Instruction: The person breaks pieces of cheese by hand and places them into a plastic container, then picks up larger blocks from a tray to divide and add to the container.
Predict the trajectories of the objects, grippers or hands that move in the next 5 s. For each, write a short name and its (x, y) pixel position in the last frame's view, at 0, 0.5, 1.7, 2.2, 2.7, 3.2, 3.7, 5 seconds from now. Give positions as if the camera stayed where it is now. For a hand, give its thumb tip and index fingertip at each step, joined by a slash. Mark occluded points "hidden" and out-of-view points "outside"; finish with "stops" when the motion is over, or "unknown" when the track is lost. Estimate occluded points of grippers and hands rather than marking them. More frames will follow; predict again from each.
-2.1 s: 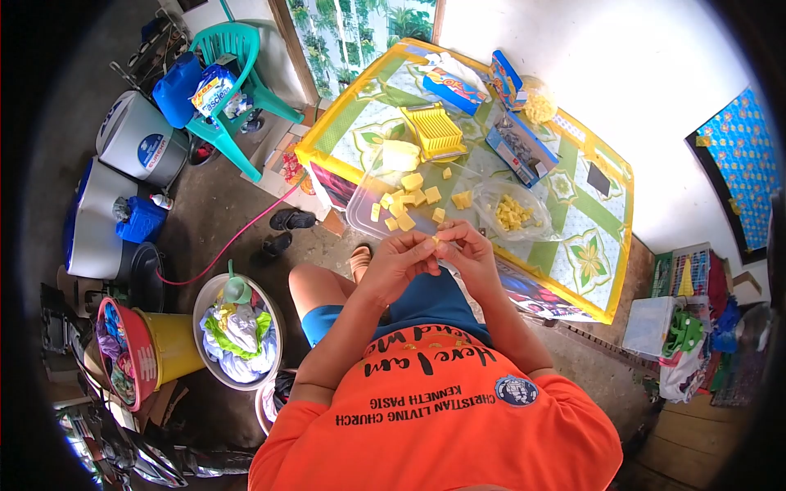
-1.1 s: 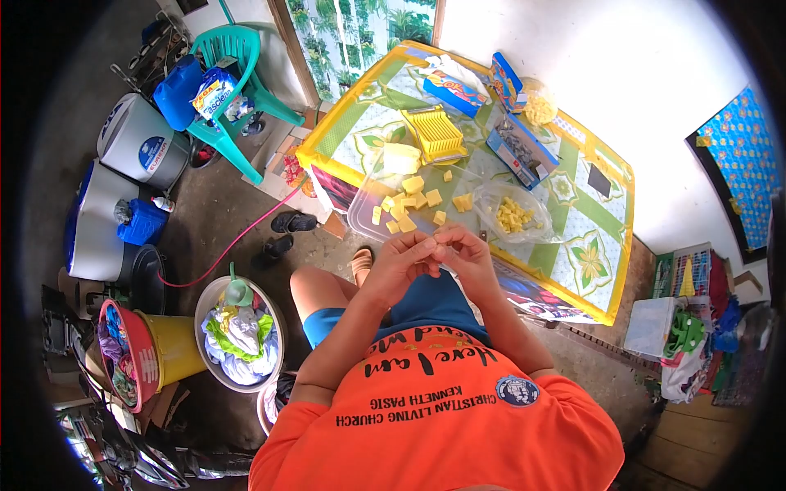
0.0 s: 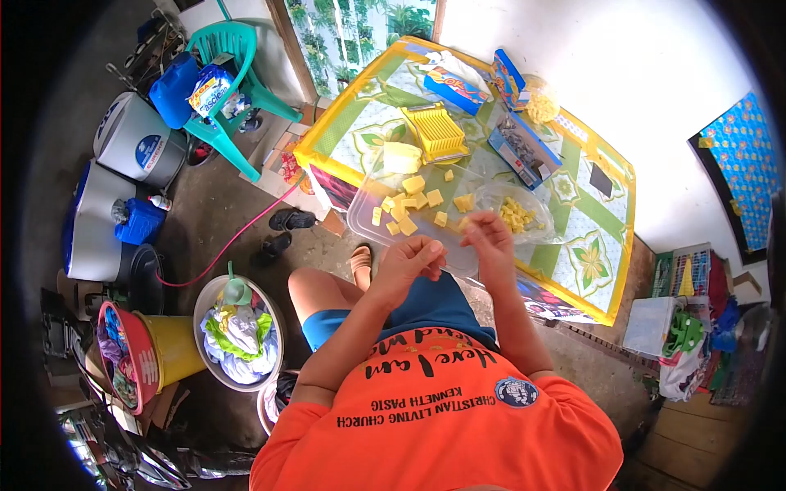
yellow cheese chunk: (441, 218) (441, 218) hidden (465, 204) (465, 230) (472, 236) stops
right hand: (471, 226)/(471, 217) (510, 211)/(510, 199) (435, 222)/(444, 187) (459, 222)/(462, 199) (468, 220)/(462, 206) (469, 240)/(467, 221) (469, 237)/(466, 221) (464, 235)/(460, 228)

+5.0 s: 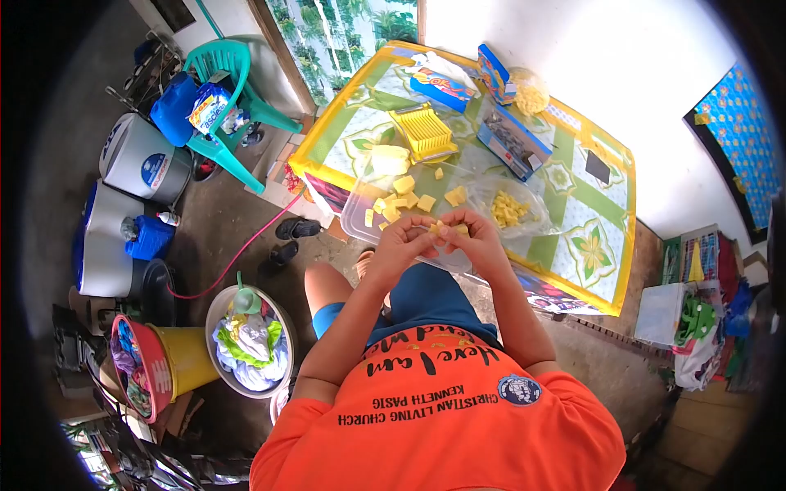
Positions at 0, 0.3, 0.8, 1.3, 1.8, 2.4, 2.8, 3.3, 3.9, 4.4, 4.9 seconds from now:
yellow cheese chunk: (447, 228) (454, 230) (479, 215) (521, 212) (520, 213) (507, 210) (527, 209) (528, 209) (519, 208) (514, 205) (510, 205)
left hand: (433, 235)/(435, 222) (440, 237)/(443, 226) (436, 232)/(441, 221) (492, 199)/(491, 193) (499, 202)/(497, 198) (499, 199)/(499, 199) (501, 196)/(505, 196) (525, 206)/(526, 202) (513, 202)/(516, 205) (513, 206)/(513, 210) (507, 204)/(511, 208)
right hand: (446, 229)/(443, 222) (451, 231)/(451, 224) (484, 215)/(482, 207) (524, 197)/(523, 188) (519, 217)/(523, 197) (507, 218)/(511, 193) (535, 211)/(530, 194) (535, 211)/(534, 199) (532, 212)/(526, 203) (519, 211)/(518, 202) (518, 210)/(515, 201)

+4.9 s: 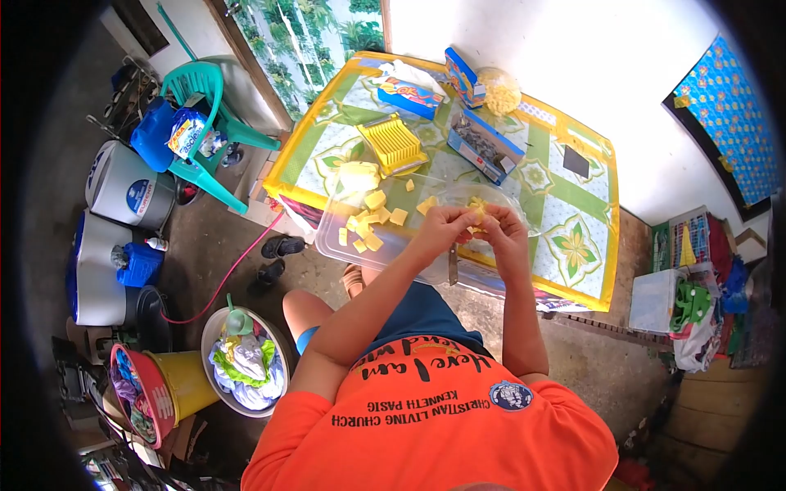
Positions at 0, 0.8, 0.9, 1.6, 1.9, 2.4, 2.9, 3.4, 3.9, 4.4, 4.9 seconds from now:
yellow cheese chunk: (479, 215) hidden hidden hidden (502, 211) (497, 206) (502, 217) (500, 218) (492, 216) stops
left hand: (475, 214)/(481, 217) (463, 215)/(470, 219) (471, 217)/(475, 224) (488, 198)/(487, 205) (486, 200)/(485, 208) (496, 206)/(491, 209) (492, 209)/(487, 219) (491, 208)/(487, 221) (484, 207)/(485, 222) (479, 202)/(488, 215) (483, 208)/(488, 213)
right hand: (488, 219)/(485, 209) (475, 226)/(475, 213) (479, 225)/(480, 212) (505, 206)/(502, 200) (508, 206)/(502, 196) (501, 213)/(498, 202) (495, 217)/(491, 205) (497, 217)/(491, 206) (497, 217)/(497, 205) (506, 215)/(501, 206) (507, 213)/(502, 203)

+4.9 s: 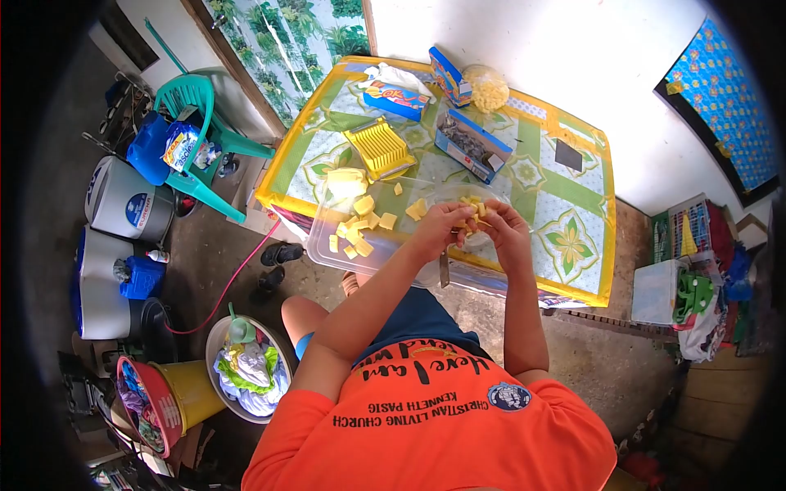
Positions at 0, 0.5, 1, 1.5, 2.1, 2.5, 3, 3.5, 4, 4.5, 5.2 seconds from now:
yellow cheese chunk: (479, 211) (488, 209) (481, 210) (478, 211) (481, 211) (482, 212) (482, 213) (485, 212) (475, 219) (461, 226) (438, 235)
left hand: (468, 209)/(475, 214) (469, 214)/(464, 209) (468, 209)/(470, 207) (480, 208)/(481, 214) (474, 204)/(478, 213) (473, 204)/(469, 212) (464, 200)/(472, 209) (464, 200)/(469, 207) (466, 217)/(465, 222) (452, 229)/(453, 235) (441, 239)/(438, 248)
right hand: (493, 213)/(488, 203) (488, 212)/(489, 199) (485, 217)/(485, 206) (485, 217)/(486, 208) (489, 216)/(487, 206) (492, 215)/(488, 204) (489, 216)/(489, 205) (489, 217)/(490, 207) (476, 222)/(473, 213) (461, 229)/(455, 219) (447, 240)/(442, 229)

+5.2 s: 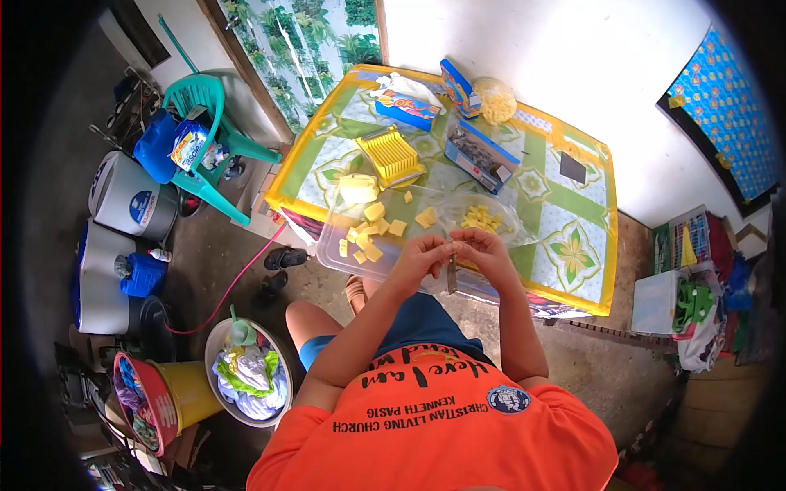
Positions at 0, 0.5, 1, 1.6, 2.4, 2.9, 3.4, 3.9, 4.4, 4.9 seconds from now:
yellow cheese chunk: (450, 242) (445, 248) (431, 255) (430, 255) hidden hidden (427, 258) stops
left hand: (452, 245)/(449, 254) (443, 247)/(445, 255) (434, 243)/(434, 248) (433, 240)/(435, 248) (437, 245)/(437, 254) (430, 245)/(434, 253) (426, 241)/(434, 248) stops
right hand: (458, 246)/(452, 236) (458, 243)/(454, 234) (487, 223)/(486, 217) (503, 222)/(501, 215) (447, 247)/(443, 242) (441, 250)/(439, 242) (442, 245)/(441, 240) stops

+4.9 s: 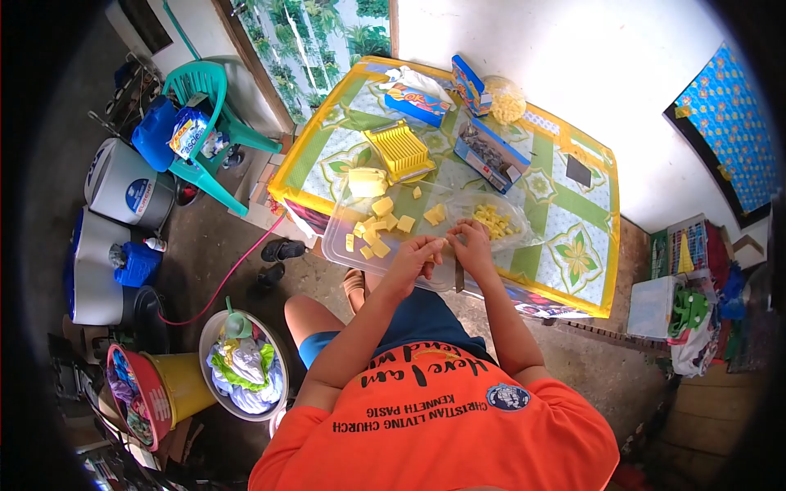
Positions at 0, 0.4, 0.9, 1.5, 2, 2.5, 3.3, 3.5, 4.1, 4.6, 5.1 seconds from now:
yellow cheese chunk: (437, 258) (432, 256) (426, 254) (400, 273) (389, 277) (395, 280) (409, 275) (408, 275) (411, 270) (416, 268) (421, 275)
left hand: (438, 243)/(444, 245) (431, 238)/(438, 240) (426, 239)/(433, 242) (405, 258)/(412, 259) (372, 257)/(396, 261) (375, 265)/(399, 259) (400, 280)/(405, 271) (395, 277)/(407, 270) (385, 269)/(402, 266) (401, 274)/(405, 261) (414, 278)/(418, 262)
right hand: (451, 238)/(453, 233) (450, 232)/(452, 228) (446, 238)/(449, 233) (442, 249)/(440, 243) (435, 257)/(437, 232) (402, 286)/(397, 271) (413, 286)/(407, 269) (417, 280)/(406, 267) (422, 269)/(409, 258) (422, 274)/(416, 259) (426, 281)/(420, 269)

